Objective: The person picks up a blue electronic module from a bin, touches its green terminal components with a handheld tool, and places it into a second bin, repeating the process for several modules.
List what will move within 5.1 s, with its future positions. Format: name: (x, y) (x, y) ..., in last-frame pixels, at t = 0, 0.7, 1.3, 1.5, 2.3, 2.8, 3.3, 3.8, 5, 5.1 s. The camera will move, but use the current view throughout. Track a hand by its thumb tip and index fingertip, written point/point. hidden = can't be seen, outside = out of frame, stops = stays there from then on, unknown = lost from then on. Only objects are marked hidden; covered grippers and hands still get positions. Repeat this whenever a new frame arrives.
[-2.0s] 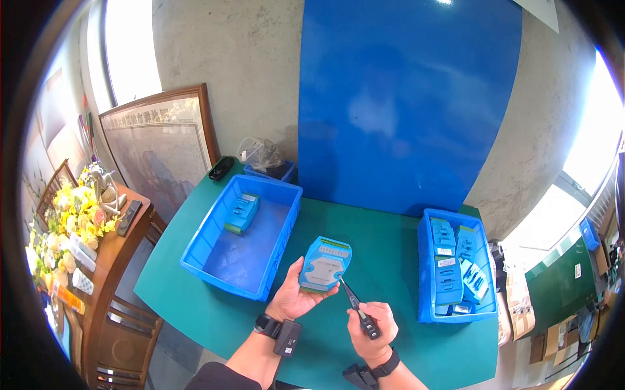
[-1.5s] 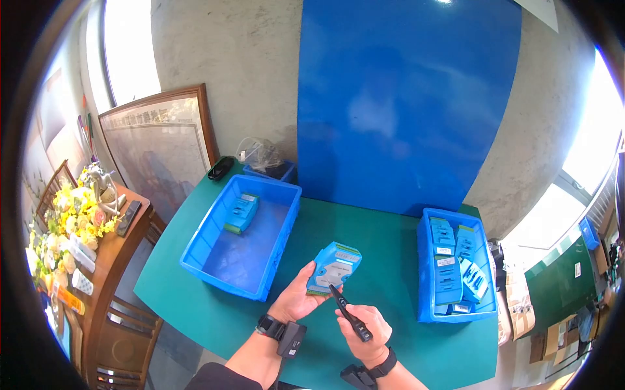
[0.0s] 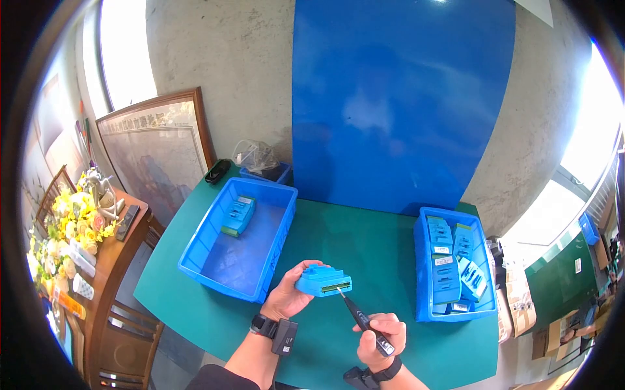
blue electronic module with green terminals: (324, 282) (327, 281) (332, 280) (338, 278) (482, 266) stops
blue electronic module with green terminals: (238, 216) (238, 216) (238, 216) (238, 216) (238, 216) (238, 216) (238, 216) (246, 216) (316, 263) (316, 264)
black pen-shaped tester tool: (366, 324) (373, 324) (381, 293) (389, 292) (496, 278) (365, 292) (358, 290) (364, 282) (348, 313) (348, 314)
left hand: (297, 267)/(319, 262) (301, 271)/(320, 258) (313, 280)/(324, 258) (311, 271)/(323, 263) (313, 265)/(316, 268) (290, 248)/(293, 246) (246, 214)/(223, 214) (256, 223)/(232, 216) (315, 262)/(322, 261) (315, 263)/(322, 261)
right hand: (360, 335)/(377, 322) (367, 334)/(384, 321) (356, 299)/(372, 291) (363, 298)/(380, 293) (491, 281)/(495, 284) (351, 301)/(351, 295) (347, 302)/(347, 295) (351, 294)/(353, 285) (348, 319)/(345, 303) (348, 317)/(343, 305)

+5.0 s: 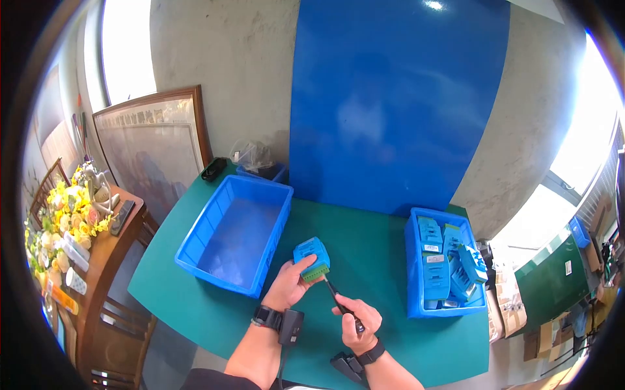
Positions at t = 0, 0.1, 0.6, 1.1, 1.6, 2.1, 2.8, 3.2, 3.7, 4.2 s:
blue electronic module with green terminals: (311, 258) (311, 260) (309, 261) (309, 261) (309, 261) (309, 261) (308, 261) (309, 261) (308, 260) (339, 270)
black pen-shaped tester tool: (344, 305) (344, 306) (343, 303) (339, 305) (334, 306) (333, 307) (334, 306) (341, 303) (346, 301) (375, 277)
left hand: (310, 258)/(317, 257) (310, 258)/(317, 257) (312, 260)/(314, 258) (312, 260)/(315, 259) (312, 260)/(315, 258) (312, 260)/(315, 257) (312, 260)/(315, 258) (311, 260)/(314, 258) (313, 260)/(313, 255) (334, 293)/(332, 253)
right hand: (343, 311)/(341, 295) (343, 309)/(338, 297) (347, 304)/(340, 294) (347, 307)/(337, 298) (343, 308)/(332, 299) (342, 308)/(331, 301) (346, 306)/(335, 300) (353, 303)/(340, 296) (359, 300)/(346, 295) (356, 282)/(366, 269)

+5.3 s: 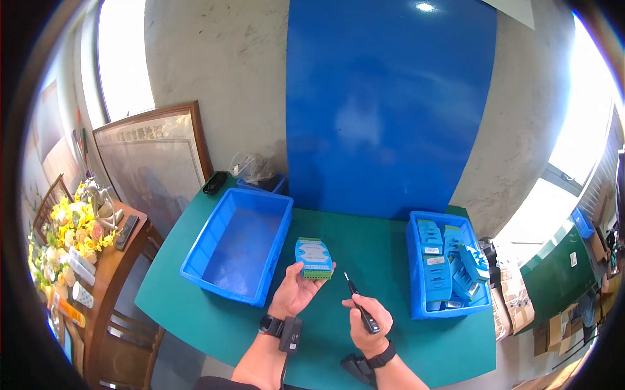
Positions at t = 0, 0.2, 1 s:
black pen-shaped tester tool: (362, 306) (353, 308) (348, 313)
right hand: (350, 306)/(355, 297) (343, 310)/(345, 304) (341, 312)/(342, 305)

